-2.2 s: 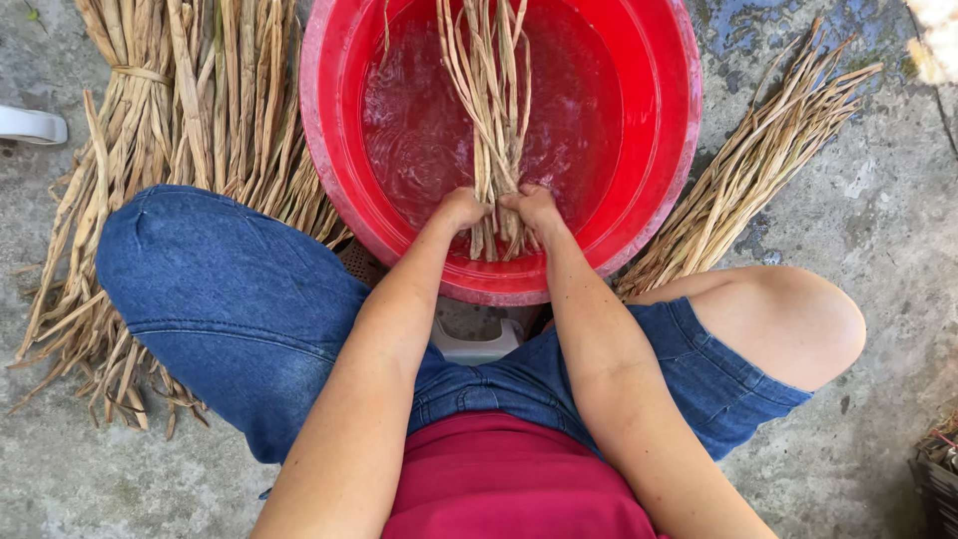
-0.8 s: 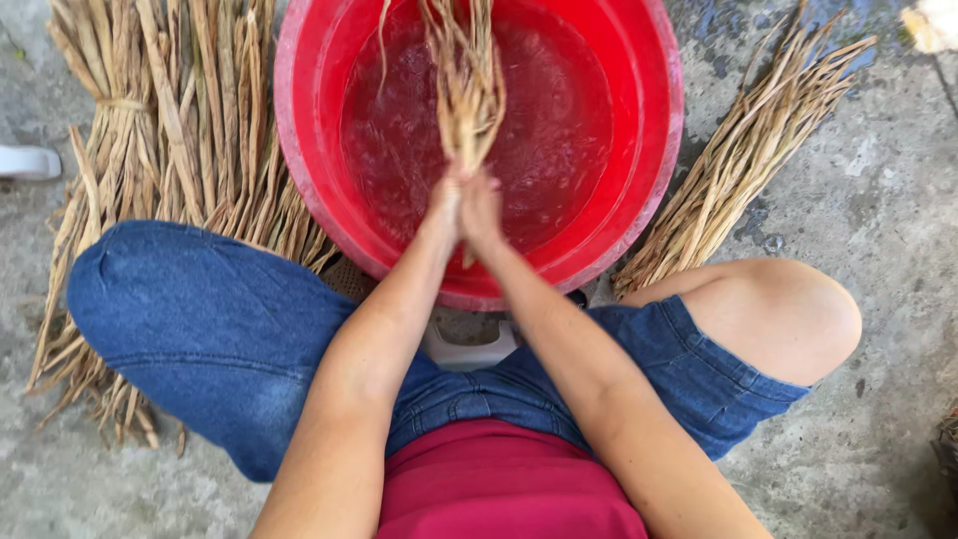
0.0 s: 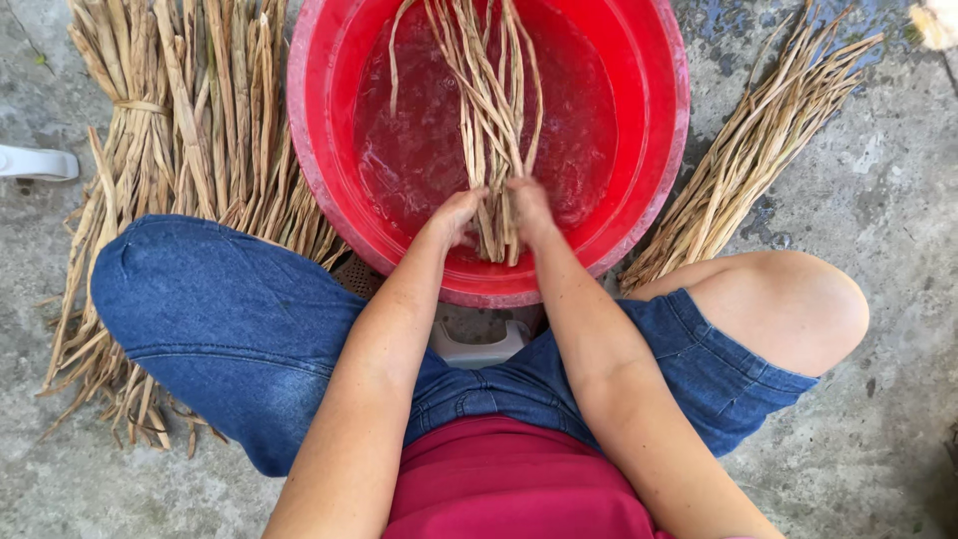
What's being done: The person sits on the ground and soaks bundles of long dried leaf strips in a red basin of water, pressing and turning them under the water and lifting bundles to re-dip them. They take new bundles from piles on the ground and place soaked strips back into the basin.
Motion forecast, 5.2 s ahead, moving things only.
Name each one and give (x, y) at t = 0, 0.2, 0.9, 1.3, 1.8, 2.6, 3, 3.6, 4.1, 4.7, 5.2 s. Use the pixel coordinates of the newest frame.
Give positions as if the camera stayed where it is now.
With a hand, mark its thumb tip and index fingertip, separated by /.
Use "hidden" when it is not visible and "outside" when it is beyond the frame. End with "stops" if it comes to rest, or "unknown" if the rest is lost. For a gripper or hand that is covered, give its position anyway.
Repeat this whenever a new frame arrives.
bundle of dried tan leaf strips: (493, 120) (478, 105) (486, 110) (495, 121) (474, 152) (493, 80) (525, 143) (507, 135) (492, 153) (547, 221) (516, 206)
left hand: (494, 178)/(498, 198) (476, 142)/(502, 160) (496, 156)/(508, 178) (514, 214)/(509, 242) (444, 210)/(452, 210) (431, 182)/(426, 189) (478, 152)/(453, 145) (519, 125)/(542, 135) (513, 150)/(519, 182) (554, 231)/(542, 255) (543, 218)/(529, 233)
right hand: (498, 166)/(493, 167) (466, 148)/(469, 141) (485, 142)/(485, 161) (487, 138)/(483, 146) (564, 93)/(516, 81) (631, 30)/(581, 30) (590, 130)/(577, 149) (520, 113)/(518, 107) (503, 119)/(485, 144) (591, 123)/(571, 126) (489, 141)/(489, 128)

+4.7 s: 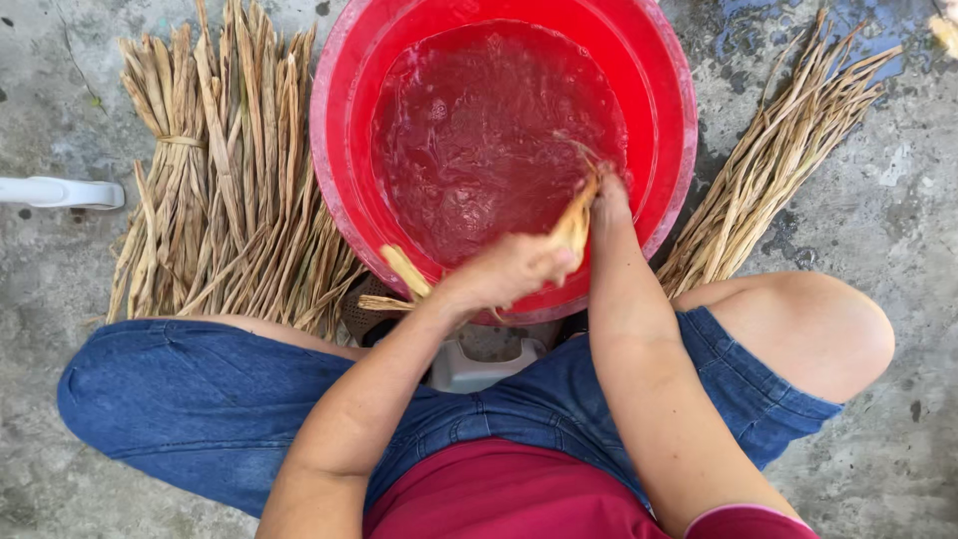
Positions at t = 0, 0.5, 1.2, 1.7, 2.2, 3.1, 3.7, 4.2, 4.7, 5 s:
bundle of dried tan leaf strips: (561, 240) (530, 225) (472, 152) (486, 173) stops
left hand: (566, 249)/(555, 272) (557, 236)/(544, 251) (480, 165)/(430, 155) (479, 229)/(481, 225) (510, 229)/(491, 216) (510, 234)/(505, 220) (508, 233)/(495, 220) (511, 217)/(495, 228) (516, 213)/(509, 212) (493, 196)/(491, 198)
right hand: (604, 144)/(584, 147) (504, 163)/(503, 151) (523, 164)/(538, 150) (501, 225)/(504, 232) (531, 254)/(535, 249) (487, 259)/(484, 240) (491, 233)/(492, 228) (499, 236)/(491, 227) (487, 229)/(479, 217) (488, 241)/(481, 212)

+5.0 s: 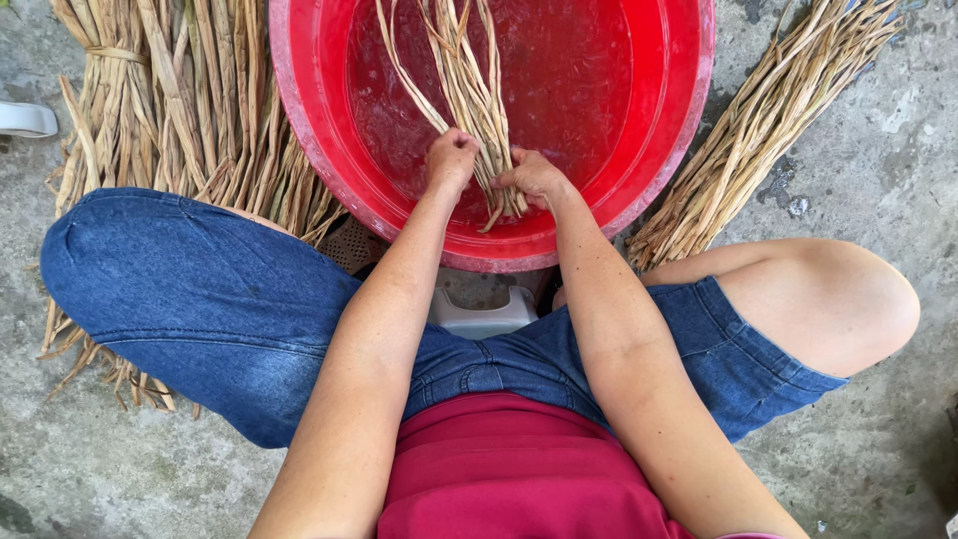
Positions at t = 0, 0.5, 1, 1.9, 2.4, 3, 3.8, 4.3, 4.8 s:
bundle of dried tan leaf strips: (473, 102) (467, 103) (464, 100) (477, 51) (488, 80) (549, 106) (505, 24) (456, 53) (450, 38)
left hand: (482, 128)/(480, 131) (461, 122)/(442, 124) (462, 156)/(452, 158) (495, 128)/(486, 129) (504, 126)/(479, 138) (393, 10)/(412, 25) (419, 92)/(417, 87) (462, 105)/(449, 128) (460, 30)/(468, 39)
right hand: (476, 178)/(469, 146) (482, 180)/(463, 164) (497, 148)/(482, 141) (527, 115)/(522, 123) (464, 178)/(455, 182) (653, 167)/(643, 159) (483, 159)/(489, 143) (517, 132)/(520, 140) (484, 160)/(487, 148)

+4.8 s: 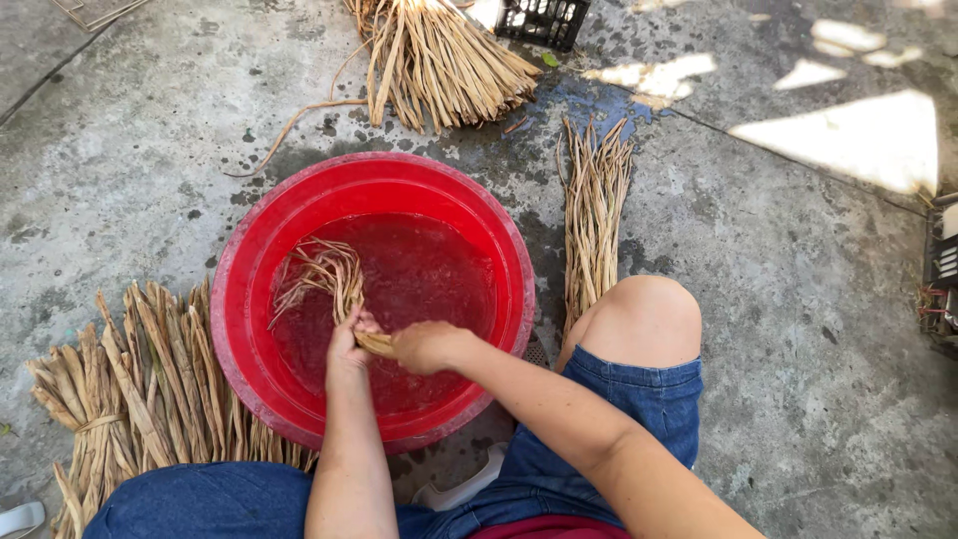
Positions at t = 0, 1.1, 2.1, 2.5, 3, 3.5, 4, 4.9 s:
bundle of dried tan leaf strips: (347, 299) hidden (592, 216) hidden hidden hidden hidden hidden
bundle of dried tan leaf strips: hidden hidden hidden hidden hidden hidden (199, 442) (254, 361)
left hand: (354, 290)/(362, 293) (310, 351)/(320, 348) (251, 342)/(251, 333) unknown
right hand: (406, 364)/(407, 354) (672, 213)/(664, 220) (590, 252)/(609, 232) (455, 213)/(440, 194) (427, 259)/(411, 239) (432, 270)/(416, 249) (426, 278)/(411, 256) (319, 376)/(257, 299)

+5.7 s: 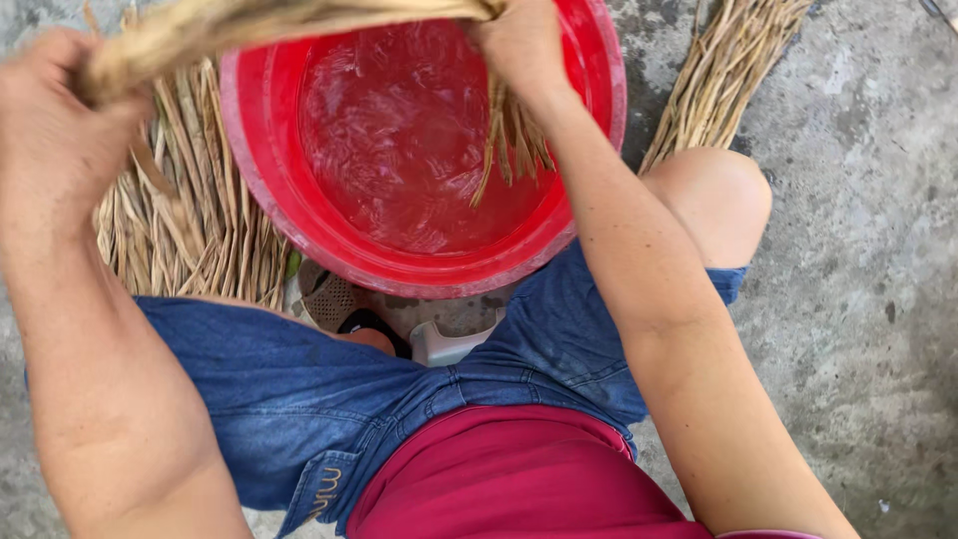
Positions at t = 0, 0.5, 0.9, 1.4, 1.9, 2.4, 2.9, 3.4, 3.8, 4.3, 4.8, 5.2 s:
bundle of dried tan leaf strips: (322, 12) (419, 100) (403, 109) (389, 97) (388, 91) (393, 95) (410, 84) (415, 101) (399, 99) (412, 118) (414, 134) (426, 142)
left hand: (139, 103)/(118, 76) (321, 118)/(300, 81) (449, 182)/(428, 170) (404, 137)/(431, 149) (389, 130)/(431, 140) (382, 131)/(418, 134) (437, 168)/(422, 165) (424, 132)/(440, 149) (427, 116)/(449, 129) (421, 116)/(446, 127) (447, 120)/(464, 136) (488, 222)/(481, 224)
right hand: (462, 12)/(469, 9) (456, 109)/(486, 65) (446, 166)/(453, 154) (418, 154)/(416, 161) (402, 155)/(395, 139) (397, 165)/(396, 154) (458, 114)/(463, 129) (435, 131)/(440, 137) (439, 97)/(445, 112) (436, 109)/(444, 110) (429, 121)/(442, 130) (411, 169)/(449, 125)

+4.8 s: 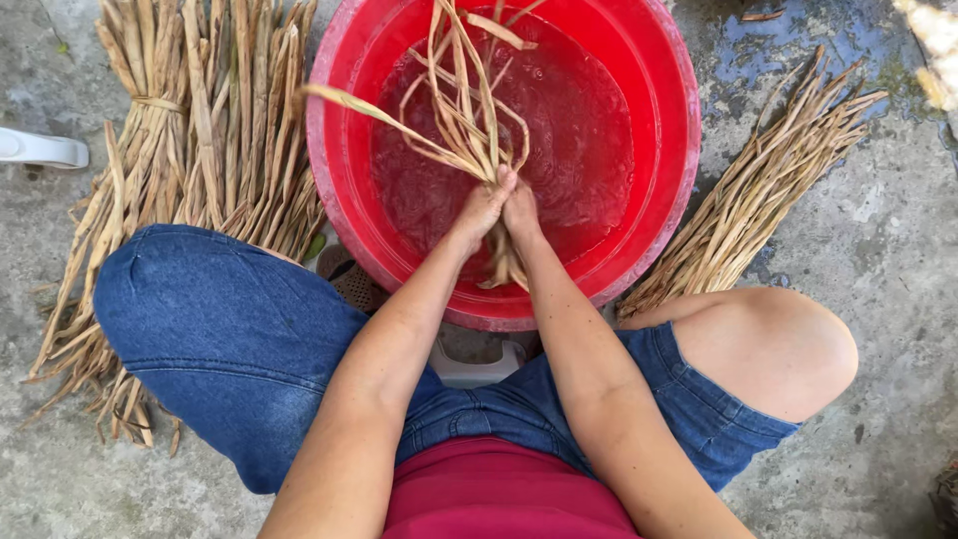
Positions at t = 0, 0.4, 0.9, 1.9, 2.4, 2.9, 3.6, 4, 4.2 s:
bundle of dried tan leaf strips: (482, 157) (488, 166) (480, 165) (498, 183) (551, 221) (446, 159) (434, 151) (447, 167) (447, 167)
single dried tan leaf strip: hidden hidden hidden hidden hidden (505, 174) (493, 174) (519, 168) (521, 163)
left hand: (523, 157)/(528, 171) (525, 256)/(515, 255) (459, 136)/(498, 156) (527, 199)/(526, 227) (579, 222)/(572, 243) (445, 134)/(385, 126) (477, 172)/(473, 155) (517, 201)/(511, 204) (506, 204)/(504, 227)
right hand: (501, 149)/(505, 158) (471, 189)/(513, 155) (466, 157)/(474, 151) (483, 176)/(485, 161) (584, 110)/(559, 115) (537, 152)/(543, 160) (503, 199)/(505, 209) (524, 136)/(507, 152) (538, 128)/(520, 152)

